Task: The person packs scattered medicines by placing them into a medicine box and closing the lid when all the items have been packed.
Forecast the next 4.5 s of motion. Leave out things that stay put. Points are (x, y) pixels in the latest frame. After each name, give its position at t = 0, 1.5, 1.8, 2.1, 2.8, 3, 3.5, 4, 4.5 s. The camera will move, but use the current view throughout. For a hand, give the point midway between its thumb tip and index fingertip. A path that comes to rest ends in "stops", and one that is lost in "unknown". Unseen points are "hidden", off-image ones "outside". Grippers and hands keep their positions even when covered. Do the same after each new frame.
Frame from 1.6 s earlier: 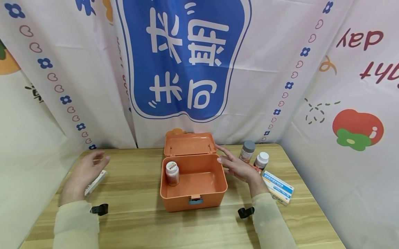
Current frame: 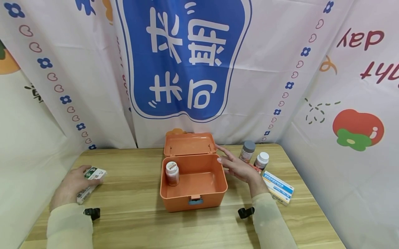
white and green medicine carton: (90, 183) (105, 172) (112, 168) (118, 164) (128, 159) (128, 157) (134, 155) (142, 154) (156, 156)
left hand: (90, 172) (105, 164) (111, 162) (117, 159) (129, 155) (132, 154) (139, 152) (148, 150) (161, 152)

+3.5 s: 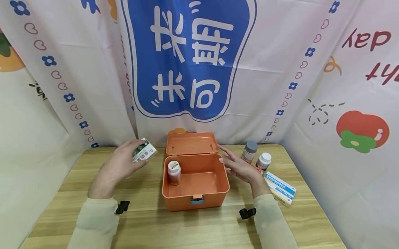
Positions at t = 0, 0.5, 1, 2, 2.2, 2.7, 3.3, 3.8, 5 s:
white and green medicine carton: (141, 154) (149, 153) (162, 155) (184, 166) (186, 167) (187, 172) (189, 178) (191, 182) (193, 189)
left hand: (141, 151) (150, 148) (164, 151) (186, 163) (188, 165) (189, 170) (191, 178) (192, 183) (190, 190)

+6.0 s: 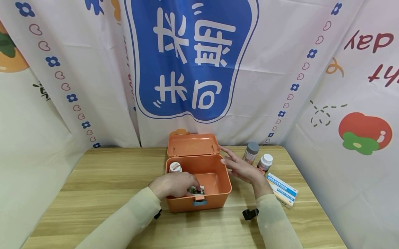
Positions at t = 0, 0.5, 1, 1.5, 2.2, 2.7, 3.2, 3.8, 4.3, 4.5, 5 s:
left hand: (192, 194) (196, 188) (192, 177) (183, 164) (168, 152) (163, 153) (165, 156) stops
right hand: (215, 153) (215, 153) (215, 153) (215, 153) (215, 153) (215, 153) (215, 153) (215, 153) (215, 153) (216, 152) (224, 147)

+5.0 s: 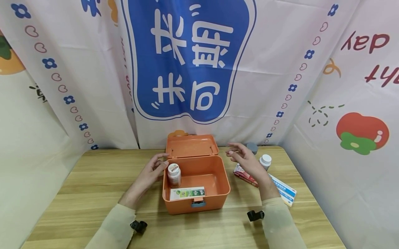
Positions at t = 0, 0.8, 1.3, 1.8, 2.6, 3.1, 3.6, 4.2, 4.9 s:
right hand: (223, 148) (240, 139) (251, 137) (260, 137) (269, 139) (267, 144) (262, 151) (257, 156) (259, 156)

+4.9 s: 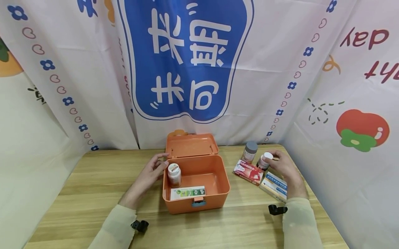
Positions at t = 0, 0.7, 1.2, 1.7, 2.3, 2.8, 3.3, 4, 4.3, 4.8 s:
white pill bottle with dark label: (265, 161) (266, 156) (268, 152) (266, 147) (260, 143) (247, 143) (235, 144) (222, 148) (218, 150) (209, 156)
right hand: (259, 155) (260, 150) (262, 146) (261, 141) (255, 137) (241, 138) (230, 140) (215, 144) (211, 146) (202, 153)

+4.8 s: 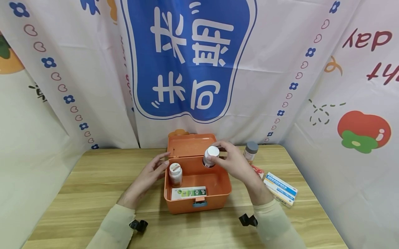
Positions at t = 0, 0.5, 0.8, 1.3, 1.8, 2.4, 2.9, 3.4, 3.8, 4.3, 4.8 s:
white pill bottle with dark label: (211, 156) (205, 162) (201, 166) (197, 172) (193, 176) stops
right hand: (204, 153) (198, 159) (194, 163) (189, 169) (186, 174) (183, 175) (183, 173) (183, 170) (186, 163) (197, 153) (209, 147)

